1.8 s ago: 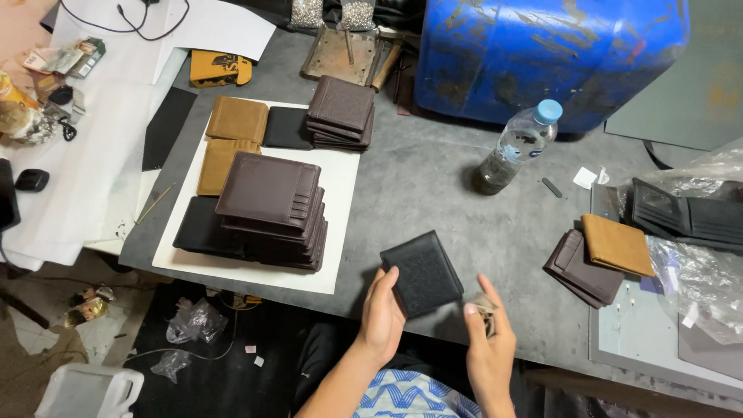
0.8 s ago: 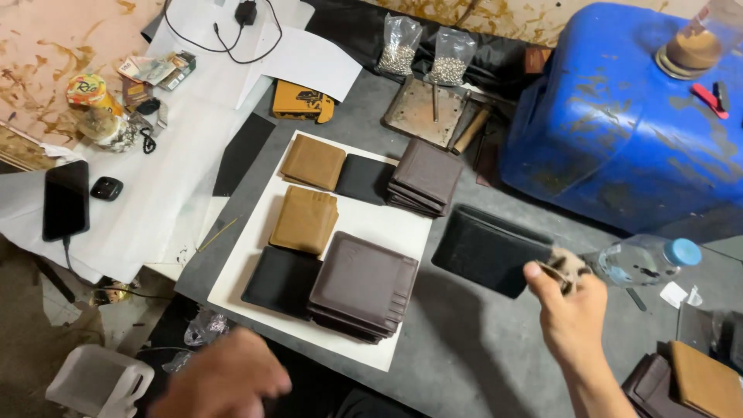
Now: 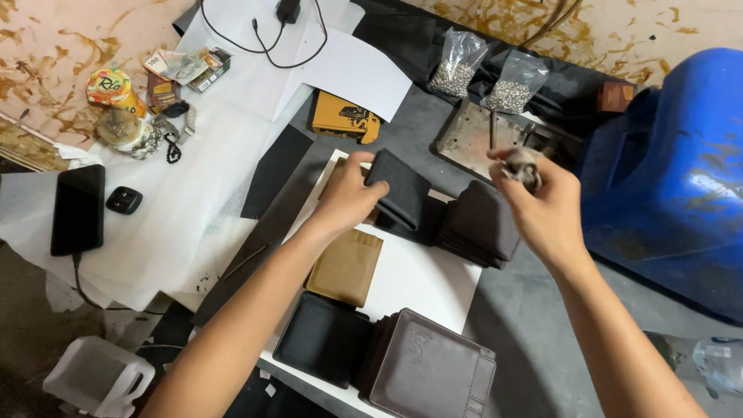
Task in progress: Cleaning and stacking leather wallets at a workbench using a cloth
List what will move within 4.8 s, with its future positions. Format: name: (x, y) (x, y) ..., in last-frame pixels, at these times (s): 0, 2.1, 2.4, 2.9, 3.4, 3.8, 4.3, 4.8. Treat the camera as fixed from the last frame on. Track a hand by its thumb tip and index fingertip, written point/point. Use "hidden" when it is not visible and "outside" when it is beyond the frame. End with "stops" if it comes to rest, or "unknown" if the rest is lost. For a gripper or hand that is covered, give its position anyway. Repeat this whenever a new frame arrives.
black textured leather wallet: (398, 188) (413, 227) stops
small beige cloth: (521, 170) outside outside outside outside outside outside outside
left hand: (387, 189)/(375, 168) outside outside outside outside outside outside outside
right hand: (494, 174)/(492, 161) outside outside outside outside outside outside outside

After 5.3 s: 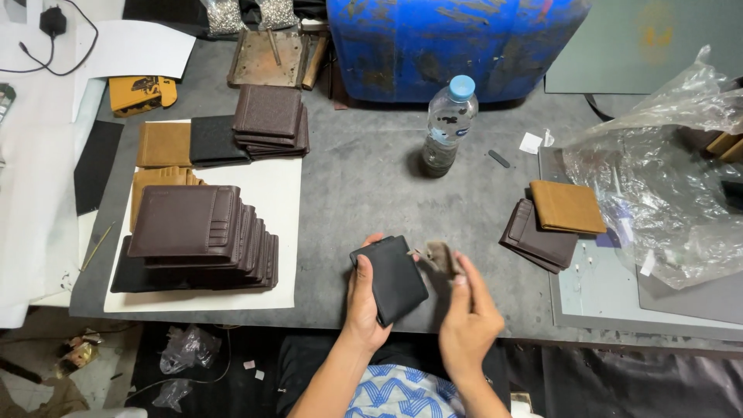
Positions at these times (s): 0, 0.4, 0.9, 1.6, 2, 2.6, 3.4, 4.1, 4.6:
black bifold leather wallet: (392, 280) (372, 274) (377, 265) (349, 259) (359, 269) (357, 281) (359, 282) (361, 289) (354, 307)
small beige cloth: (439, 259) (409, 234) (361, 259) (363, 256) (392, 247) (384, 254) (393, 270) (440, 267) (436, 306)
left hand: (361, 256)/(383, 237) (348, 262)/(389, 244) (322, 258)/(355, 228) (306, 254)/(338, 231) (342, 258)/(342, 237) (325, 250)/(367, 232) (314, 256)/(357, 225) (317, 254)/(366, 234) (306, 281)/(346, 236)
right hand: (461, 280)/(462, 257) (372, 310)/(384, 251) (336, 358)/(337, 284) (346, 333)/(346, 281) (407, 267)/(394, 249) (384, 321)/(379, 275) (394, 312)/(388, 281) (465, 267)/(443, 284) (457, 280)/(424, 286)

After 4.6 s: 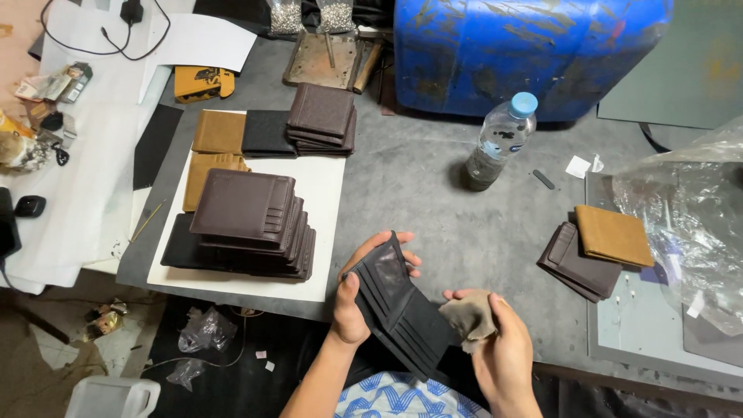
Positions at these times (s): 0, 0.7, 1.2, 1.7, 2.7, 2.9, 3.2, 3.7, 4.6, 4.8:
black bifold leather wallet: (398, 307) (398, 283) (401, 286) (401, 261) (409, 266) (390, 261) (393, 263) (396, 261) (418, 253) (418, 252)
small beige cloth: (469, 318) (462, 304) (485, 288) (524, 202) (571, 168) (564, 202) (559, 222) (586, 174) (551, 136) (496, 220)
plastic bottle with blue cap: (500, 142) (500, 142) (500, 142) (500, 142) (480, 183) (470, 202) (470, 201) (503, 175) (515, 123) (515, 123)
left hand: (354, 275)/(392, 237) (365, 255)/(416, 260) (373, 258)/(366, 289) (372, 234)/(370, 265) (380, 241)/(382, 265) (357, 242)/(378, 246) (360, 242)/(380, 242) (364, 240)/(384, 244) (415, 235)/(401, 212) (415, 237)/(400, 198)
right hand: (493, 295)/(457, 297) (449, 304)/(449, 298) (496, 283)/(476, 267) (525, 207)/(521, 194) (560, 176)/(575, 163) (552, 208)/(562, 195) (550, 218)/(551, 213) (567, 177)/(592, 169) (563, 138)/(555, 121) (508, 220)/(496, 219)

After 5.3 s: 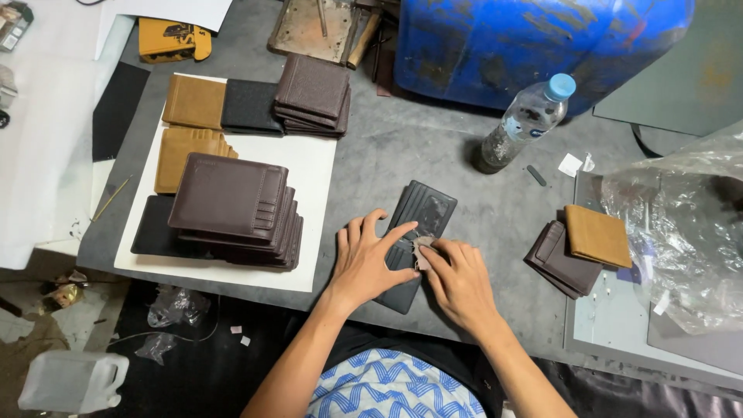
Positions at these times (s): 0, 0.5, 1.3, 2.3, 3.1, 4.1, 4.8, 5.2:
small beige cloth: (423, 252) (419, 247) (411, 247) (468, 260) (455, 256) (422, 252) (398, 248) (399, 246)
left hand: (414, 273)/(413, 225) (415, 275)/(411, 224) (415, 274)/(409, 220) (393, 267)/(392, 270) (413, 414)/outside (415, 225)/(386, 224) stops
right hand: (429, 266)/(421, 249) (417, 273)/(412, 249) (405, 277)/(403, 246) (493, 261)/(482, 252) (473, 262)/(459, 263) (401, 285)/(399, 256) (380, 279)/(375, 253) (379, 272)/(373, 250)

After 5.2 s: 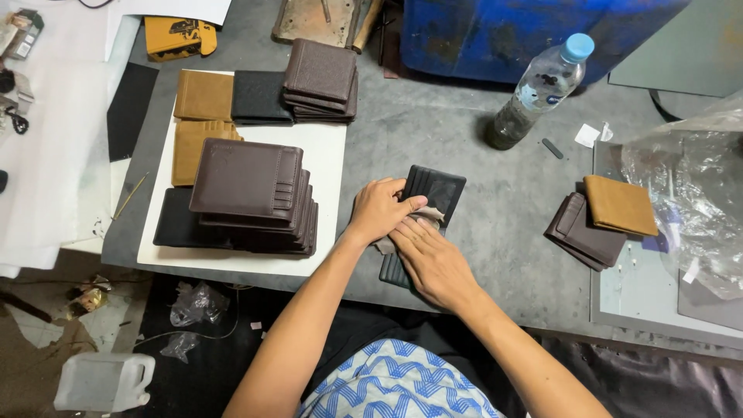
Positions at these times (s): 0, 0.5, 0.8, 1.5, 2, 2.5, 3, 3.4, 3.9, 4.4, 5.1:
black bifold leather wallet: (423, 225) (421, 224) (421, 222) (429, 212) (464, 263) (430, 285) (421, 264) (427, 253) (411, 246) (416, 267) (412, 291)
small beige cloth: (413, 226) (443, 232) (436, 236) (491, 289) (510, 224) (538, 233) (419, 270) (434, 264) (423, 259) (506, 260) (476, 268)
left hand: (426, 201)/(399, 206) (424, 197)/(390, 203) (425, 195)/(389, 203) (415, 181)/(401, 192) (380, 259)/(423, 248) (419, 253)/(471, 293) (388, 243)/(451, 255) (390, 232)/(461, 237) (374, 229)/(451, 224) (406, 247)/(421, 233) (414, 272)/(433, 264)
right hand: (395, 253)/(387, 231) (405, 277)/(422, 234) (401, 282)/(410, 243) (516, 295)/(518, 274) (519, 261)/(518, 242) (548, 241)/(549, 224) (413, 321)/(402, 282) (415, 312)/(413, 266) (417, 304)/(418, 261) (532, 276)/(519, 248) (476, 291)/(468, 270)

